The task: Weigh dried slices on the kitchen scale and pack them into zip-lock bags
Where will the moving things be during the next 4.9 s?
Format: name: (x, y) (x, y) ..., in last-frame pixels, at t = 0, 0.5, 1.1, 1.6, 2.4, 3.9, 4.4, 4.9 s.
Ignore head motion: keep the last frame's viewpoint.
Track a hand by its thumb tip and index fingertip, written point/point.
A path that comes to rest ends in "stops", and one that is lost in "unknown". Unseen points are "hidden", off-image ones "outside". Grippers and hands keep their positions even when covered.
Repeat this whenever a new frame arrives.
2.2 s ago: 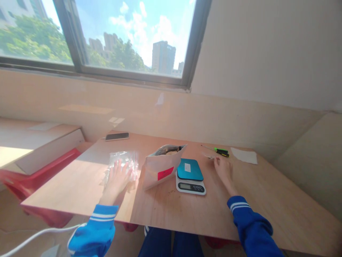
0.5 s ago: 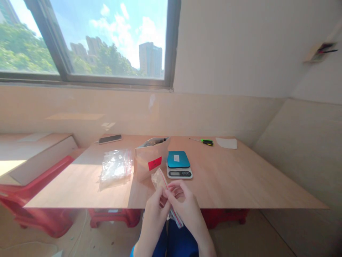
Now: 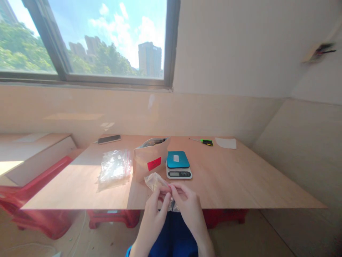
clear zip-lock bag with red seal: (160, 189) (158, 194) (179, 195) (175, 192) (163, 188) (138, 179) (137, 177) (137, 174)
left hand: (170, 194)/(171, 195) (162, 192)/(162, 197) (170, 205)/(164, 220) (163, 196)/(168, 188) (156, 188)/(160, 182) (131, 185)/(133, 179) unknown
right hand: (172, 186)/(167, 188) (164, 191)/(162, 196) (192, 180)/(192, 182) (189, 178)/(188, 179) (180, 188)/(173, 180) (156, 138)/(150, 137) (155, 141)/(154, 147) (152, 142)/(155, 144)

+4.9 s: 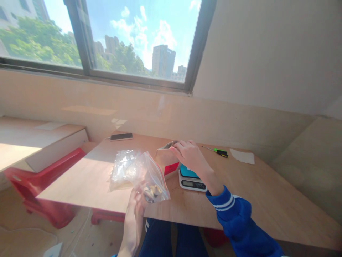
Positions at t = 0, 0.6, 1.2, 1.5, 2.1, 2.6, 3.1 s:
clear zip-lock bag with red seal: (152, 180) (159, 178) (160, 179) (158, 176) (151, 174) (151, 174) (149, 173)
bunch of pale and dark dried slices: (152, 193) (162, 189) (166, 181) (176, 151) (170, 150) hidden hidden
left hand: (139, 193)/(142, 181) (158, 197)/(150, 179) (160, 195)/(154, 180) (157, 194)/(148, 177) (149, 192)/(140, 177) stops
right hand: (171, 148)/(173, 149) (170, 174)/(166, 178) (170, 179)/(167, 175) (180, 151)/(177, 147) (177, 152)/(172, 150) (172, 155)/(168, 159) (171, 148)/(168, 153)

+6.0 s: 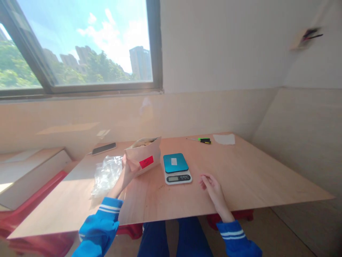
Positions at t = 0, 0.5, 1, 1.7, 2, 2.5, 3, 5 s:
right hand: (202, 176)/(201, 177) (202, 177)/(201, 179) (201, 178)/(200, 179) (189, 180)/(182, 178) (190, 180)/(183, 179) (211, 178)/(207, 177) (205, 180)/(201, 180) unknown

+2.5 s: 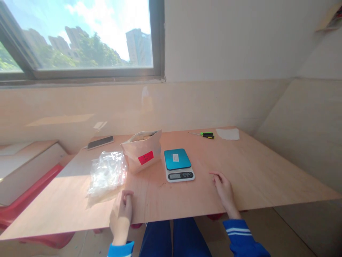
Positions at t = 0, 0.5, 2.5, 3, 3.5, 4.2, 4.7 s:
bunch of tan dried slices: hidden hidden hidden hidden (140, 134) (183, 131) (176, 158)

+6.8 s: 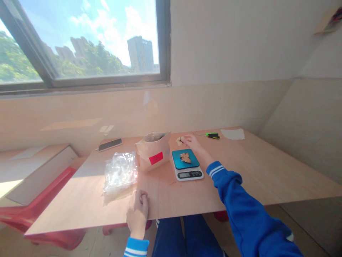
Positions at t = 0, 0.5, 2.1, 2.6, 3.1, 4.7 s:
bunch of pale dark-edged dried slices: (180, 141) (176, 153) stops
right hand: (180, 136)/(182, 138) (176, 145)/(177, 146) unknown

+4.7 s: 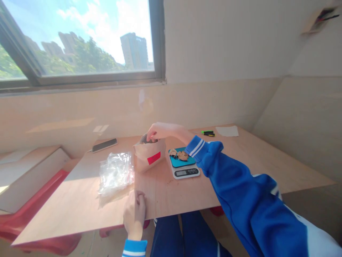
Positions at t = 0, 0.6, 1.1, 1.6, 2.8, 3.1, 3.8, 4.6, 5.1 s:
clear zip-lock bag with red seal: (116, 174) (116, 174) (116, 174) (116, 174) (116, 174) (116, 174) (116, 174) (117, 173) (131, 178)
dark-rimmed dried slice: hidden hidden (149, 141) (154, 130) (177, 160) stops
left hand: (139, 197)/(142, 198) (139, 196)/(143, 197) (139, 197)/(143, 198) (139, 197)/(142, 198) (139, 197)/(142, 198) (139, 197)/(142, 198) (138, 196)/(141, 197) (132, 171)/(133, 169) (146, 190)/(142, 183)

